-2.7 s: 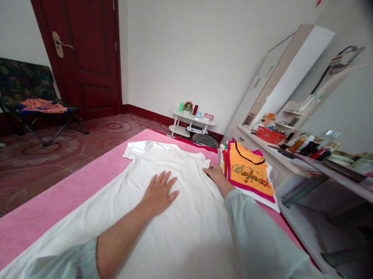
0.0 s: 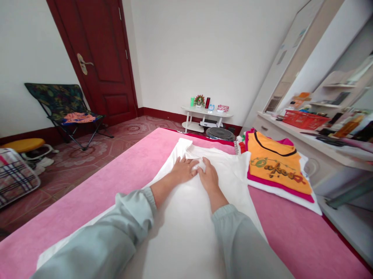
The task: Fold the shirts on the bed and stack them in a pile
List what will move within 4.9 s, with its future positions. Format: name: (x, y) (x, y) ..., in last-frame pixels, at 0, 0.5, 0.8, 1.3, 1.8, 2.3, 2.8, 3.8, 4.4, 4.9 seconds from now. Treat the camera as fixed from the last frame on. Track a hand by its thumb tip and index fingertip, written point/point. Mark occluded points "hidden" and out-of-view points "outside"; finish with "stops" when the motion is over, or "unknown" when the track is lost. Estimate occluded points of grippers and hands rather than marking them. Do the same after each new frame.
white T-shirt: (186, 209) (186, 205) (188, 204) (186, 208) (171, 224) (196, 211) (196, 206) (196, 200) (195, 197) (190, 199)
left hand: (197, 172)/(199, 163) (181, 159)/(188, 154) (187, 162)/(187, 159) (185, 174)/(184, 166) (108, 234)/(115, 225) unknown
right hand: (201, 168)/(203, 159) (193, 168)/(189, 161) (199, 160)/(199, 154) (199, 160)/(200, 154) (196, 161)/(202, 151) (202, 156)/(209, 149) (200, 157)/(207, 150) unknown

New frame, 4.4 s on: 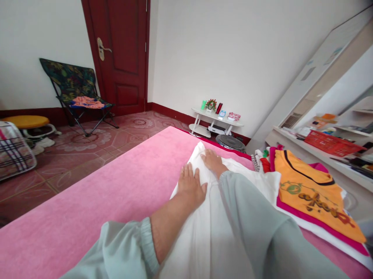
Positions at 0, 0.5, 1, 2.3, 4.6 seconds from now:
white T-shirt: (209, 213) (203, 216) (211, 213) (225, 232) (218, 229)
left hand: (206, 182)/(197, 167) (206, 182)/(198, 168) (206, 182)/(198, 167) (204, 184)/(201, 175) (206, 168)/(201, 157)
right hand: (203, 154)/(205, 148) (195, 152)/(196, 146) (200, 155)/(202, 149) (267, 196)/(269, 201) outside

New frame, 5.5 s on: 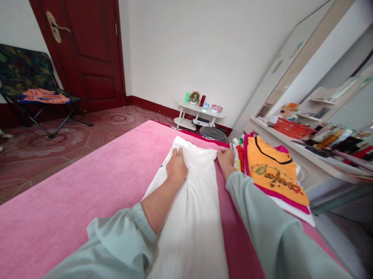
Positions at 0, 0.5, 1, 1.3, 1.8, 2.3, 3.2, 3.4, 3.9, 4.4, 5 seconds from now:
white T-shirt: (189, 201) (190, 200) (191, 202) (191, 203) (188, 202) (188, 200) (172, 240) (171, 258) outside outside (182, 250)
left hand: (181, 161)/(182, 147) (181, 163)/(182, 148) (181, 162)/(182, 148) (180, 162)/(180, 149) (186, 163)/(186, 155) (192, 170)/(183, 155) (173, 183)/(175, 170) (168, 210)/(172, 189) (148, 255)/(161, 259) (183, 233)/(179, 207) (195, 167)/(188, 157)
right hand: (220, 152)/(220, 150) (220, 155)/(221, 157) (222, 156)/(221, 156) (200, 160)/(202, 153) (187, 160)/(186, 152) (199, 154)/(206, 148) (198, 198)/(203, 178) (205, 250)/(201, 237) outside unknown

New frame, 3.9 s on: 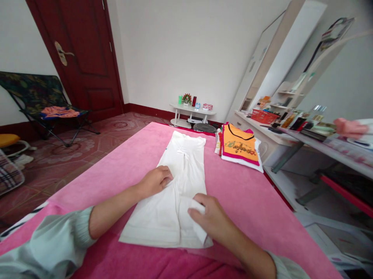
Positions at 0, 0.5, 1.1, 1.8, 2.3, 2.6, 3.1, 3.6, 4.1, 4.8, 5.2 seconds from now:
white T-shirt: (180, 182) (178, 182) (182, 178) (177, 184) (179, 182) (177, 182) (178, 175) (180, 172) (179, 173) (181, 170) (180, 171)
left hand: (166, 179)/(173, 182) (182, 168)/(179, 163) (187, 146)/(183, 142) (184, 174)/(189, 172) (194, 199)/(200, 183) (184, 191)/(189, 174) (183, 152)/(184, 147) (180, 142)/(174, 139) (179, 138)/(178, 136) (193, 145)/(190, 140) (189, 142)/(187, 136)
right hand: (191, 210)/(193, 213) (179, 229)/(182, 229) (174, 243)/(176, 231) (213, 236)/(212, 233) (215, 272)/outside (205, 201)/(201, 199) (185, 169)/(185, 160) (186, 169)/(186, 159) unknown

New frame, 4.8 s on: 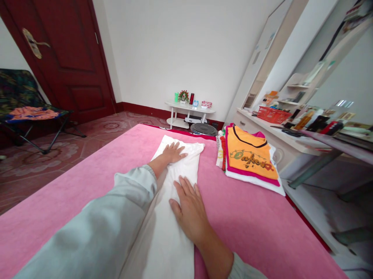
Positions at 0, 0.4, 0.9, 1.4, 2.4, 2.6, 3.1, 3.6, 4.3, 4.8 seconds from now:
white T-shirt: (168, 195) (166, 197) (170, 194) (173, 192) (177, 190) (179, 191) (179, 191) (179, 191) stops
left hand: (186, 155)/(183, 147) (181, 151)/(179, 142) (186, 147)/(185, 143) (188, 150)/(188, 149) (194, 160)/(187, 146) (193, 154)/(185, 145) (187, 149)/(185, 145) (191, 150)/(185, 145) (195, 155)/(185, 145) (190, 153)/(187, 146)
right hand: (172, 200)/(174, 182) (172, 200)/(174, 182) (172, 200)/(174, 183) (175, 197)/(174, 185) (191, 151)/(188, 145) (197, 153)/(198, 148) (200, 153)/(202, 149) (207, 162)/(199, 161) (206, 161)/(199, 159) (192, 159)/(197, 151)

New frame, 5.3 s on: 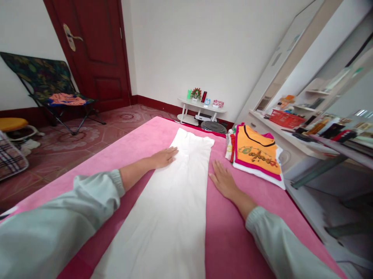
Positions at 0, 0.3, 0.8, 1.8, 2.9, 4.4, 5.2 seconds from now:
white T-shirt: (177, 190) (177, 192) (178, 193) (188, 167) (190, 165) (190, 166) (186, 193)
left hand: (175, 158)/(179, 151) (142, 186)/(158, 181) (142, 218)/(154, 226) (177, 150)/(179, 142) (198, 157)/(193, 147) (162, 180)/(173, 182) (177, 153)/(176, 147)
right hand: (211, 173)/(213, 162) (206, 225)/(191, 207) (198, 243)/(181, 232) (206, 157)/(205, 150) (198, 155)/(203, 149) (217, 199)/(206, 196) (213, 166)/(215, 156)

